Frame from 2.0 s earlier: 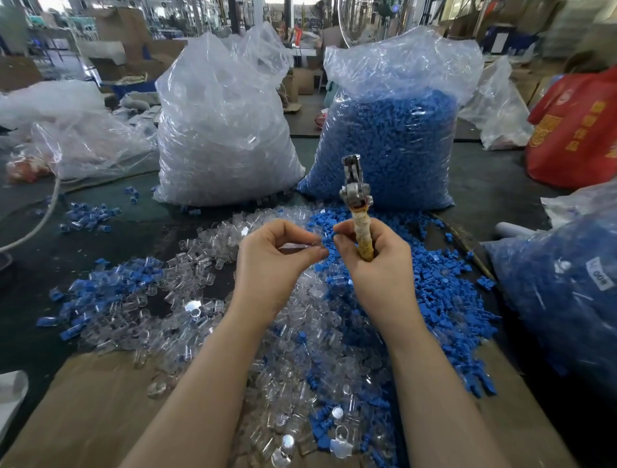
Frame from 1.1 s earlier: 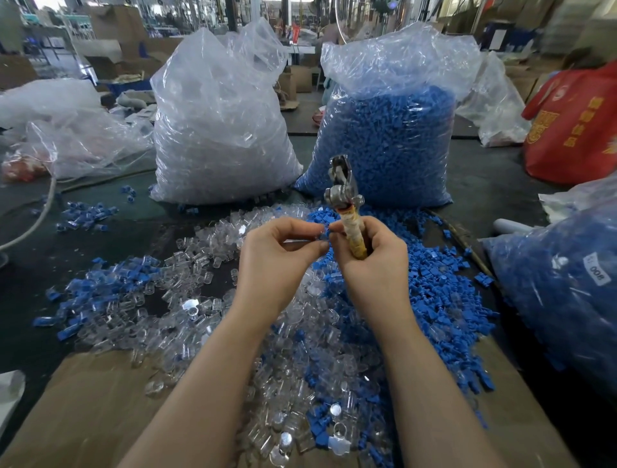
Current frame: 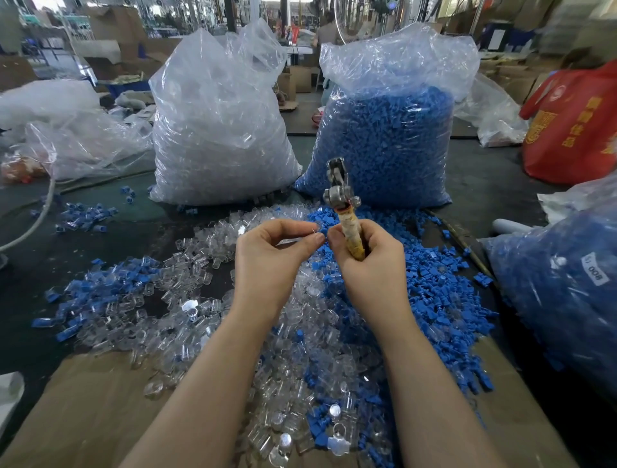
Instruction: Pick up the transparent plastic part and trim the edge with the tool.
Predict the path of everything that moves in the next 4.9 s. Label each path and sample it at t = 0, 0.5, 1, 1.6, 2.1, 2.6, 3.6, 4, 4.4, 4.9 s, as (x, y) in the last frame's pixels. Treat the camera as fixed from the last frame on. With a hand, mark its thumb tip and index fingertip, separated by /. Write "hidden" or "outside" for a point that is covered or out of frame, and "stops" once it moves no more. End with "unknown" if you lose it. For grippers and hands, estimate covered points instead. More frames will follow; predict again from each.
cutting pliers with taped handle: (344, 207) (340, 209) (338, 220) (338, 214) (338, 220) (323, 236) (321, 239) (340, 236) (358, 243) (350, 261)
small transparent plastic part: (320, 231) (316, 229) (299, 217) (323, 236) (297, 216) (293, 215) (295, 217) (169, 217) hidden hidden
left hand: (322, 238)/(315, 230) (317, 237)/(312, 227) (303, 226)/(298, 214) (322, 243)/(323, 230) (298, 225)/(295, 215) (294, 220)/(289, 213) (295, 225)/(293, 216) (168, 213)/(175, 212) unknown
right hand: (329, 231)/(332, 243) (326, 233)/(332, 249) (330, 249)/(333, 253) (327, 240)/(328, 242) (328, 249)/(333, 253) (319, 267)/(328, 266) (335, 276)/(332, 268) (347, 257)/(350, 245) (375, 266)/(378, 264) (367, 284)/(375, 281)

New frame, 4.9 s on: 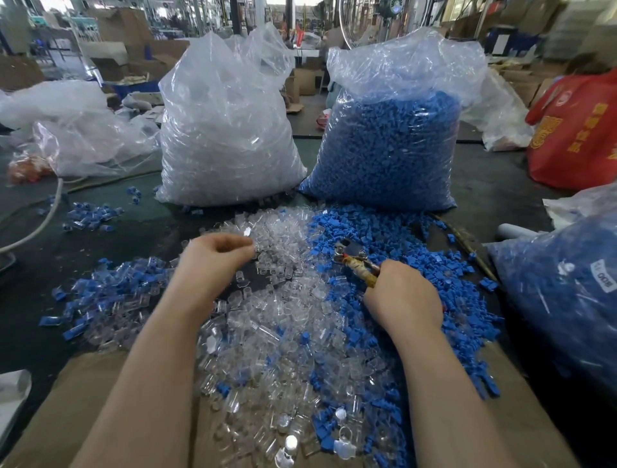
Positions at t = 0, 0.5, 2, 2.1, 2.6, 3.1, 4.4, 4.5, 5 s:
cutting pliers with taped handle: (355, 263) (354, 264) (347, 266) (352, 258) (353, 219) (348, 221) (344, 220) stops
small transparent plastic part: hidden hidden (312, 249) (311, 247) (323, 245) (327, 248) (324, 242) stops
left hand: (251, 246)/(252, 240) (243, 288)/(259, 281) (319, 259)/(316, 243) (318, 257)/(314, 245) (326, 251)/(328, 245) (334, 258)/(330, 247) (327, 252)/(328, 233) stops
right hand: (372, 287)/(380, 284) (373, 288)/(380, 288) (367, 287)/(374, 290) (367, 277)/(376, 278) (346, 245)/(337, 241) (337, 252)/(340, 249) (331, 243)/(337, 248) (330, 245)/(335, 248) (330, 245)/(330, 246)

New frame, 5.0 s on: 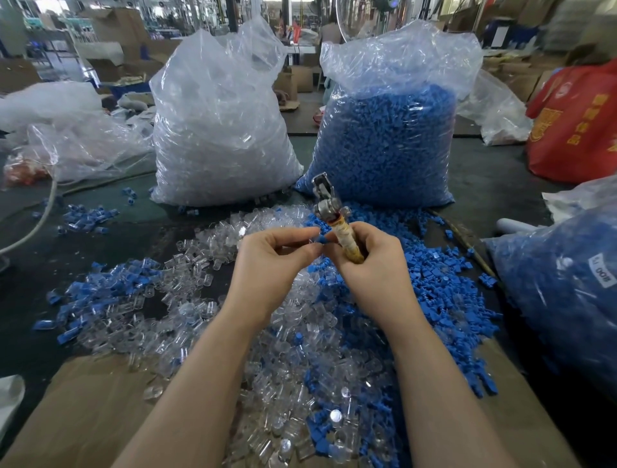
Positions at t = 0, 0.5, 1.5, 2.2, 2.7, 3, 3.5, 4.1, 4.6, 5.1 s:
cutting pliers with taped handle: (335, 218) (347, 219) (329, 228) (331, 247) (329, 231) (324, 234) (332, 241) (328, 248) stops
small transparent plastic part: (317, 238) (303, 228) (316, 241) (293, 225) (316, 244) (314, 246) (293, 223) stops
left hand: (320, 248)/(320, 229) (309, 241)/(306, 222) (316, 252)/(317, 241) (299, 237)/(291, 221) (318, 250)/(319, 243) (319, 252)/(318, 248) (301, 237)/(291, 223) (298, 238)/(291, 216) (299, 237)/(292, 216) (299, 234)/(296, 219)
right hand: (325, 244)/(325, 245) (333, 245)/(333, 248) (324, 251)/(326, 254) (330, 272)/(334, 269) (322, 254)/(328, 257) (325, 255)/(330, 257) (327, 266)/(338, 266) (325, 275)/(334, 270) (340, 279)/(333, 276) (337, 281)/(331, 265)

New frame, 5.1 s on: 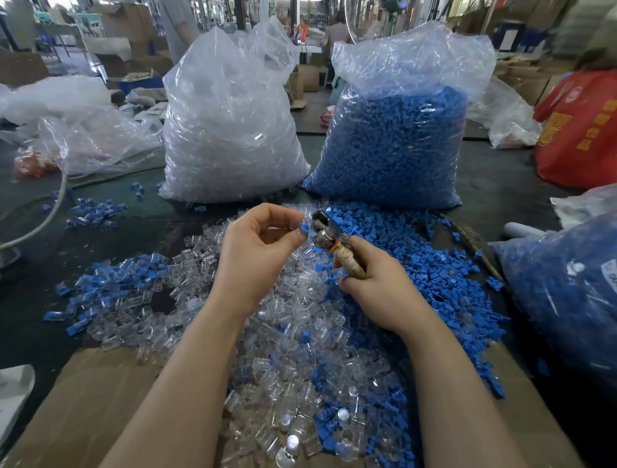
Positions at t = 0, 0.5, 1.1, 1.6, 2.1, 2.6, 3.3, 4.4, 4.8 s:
cutting pliers with taped handle: (335, 245) (331, 253) (329, 256) (355, 244) (368, 260) (359, 265) (359, 235) (362, 219) (354, 220)
small transparent plastic part: (301, 227) (302, 236) (299, 242) (143, 237) hidden hidden hidden hidden hidden
left hand: (307, 233)/(304, 218) (302, 240)/(298, 203) (299, 244)/(298, 208) (140, 234)/(147, 233) (131, 232)/(152, 227) (272, 279)/(277, 269) (281, 278)/(285, 266) (326, 254)/(319, 241) (327, 254)/(327, 238)
right hand: (344, 281)/(338, 265) (346, 284)/(339, 271) (347, 286)/(341, 277) (367, 257)/(365, 246) (383, 281)/(393, 278) (379, 284)/(384, 279) (353, 252)/(368, 256) (341, 241)/(344, 246) (336, 238)/(345, 249)

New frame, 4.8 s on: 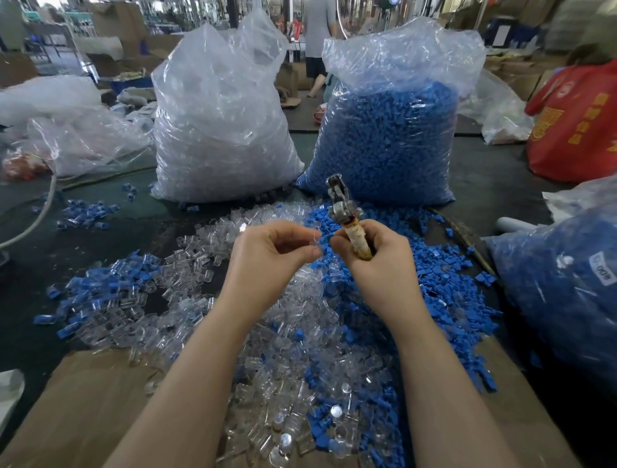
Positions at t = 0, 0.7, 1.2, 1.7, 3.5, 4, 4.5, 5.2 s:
cutting pliers with taped handle: (348, 217) (337, 222) (346, 218) (345, 229) (329, 248) (351, 246) (369, 257) (364, 239)
small transparent plastic part: (316, 241) (319, 242) (314, 231) (307, 224) (303, 234) hidden hidden hidden
left hand: (321, 251)/(321, 235) (322, 250)/(323, 234) (315, 240)/(316, 222) (310, 235)/(309, 215) (300, 241)/(298, 206) unknown
right hand: (330, 235)/(339, 245) (326, 243)/(334, 251) (332, 237)/(335, 244) (339, 252)/(342, 254) (345, 276)/(339, 268) (361, 262)/(364, 252) (377, 275)/(387, 273) (371, 255)/(376, 258)

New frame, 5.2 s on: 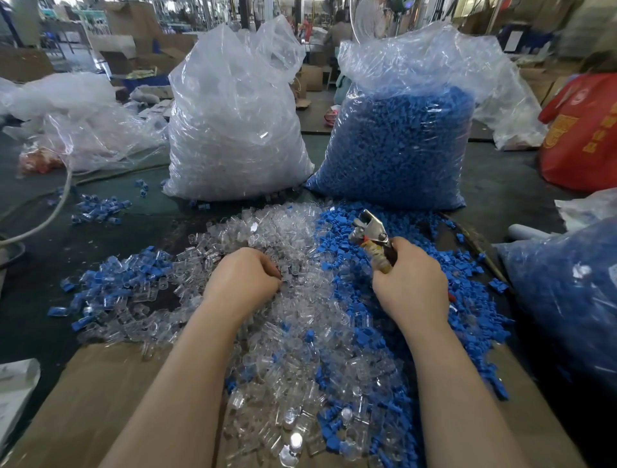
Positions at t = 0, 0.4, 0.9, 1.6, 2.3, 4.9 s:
cutting pliers with taped handle: (374, 241) (379, 214) (375, 212) (366, 217) (365, 225) (372, 261)
small transparent plastic part: hidden (317, 231) (329, 234) (335, 231) (329, 227) hidden
left hand: (274, 277)/(282, 280) (314, 234)/(321, 225) (334, 247)/(337, 230) (345, 244)/(340, 227) (333, 236)/(331, 219) (186, 210)/(192, 209)
right hand: (381, 257)/(386, 260) (354, 234)/(355, 234) (346, 232)/(351, 232) (347, 237)/(348, 239) (351, 244)/(350, 244) (381, 280)/(390, 279)

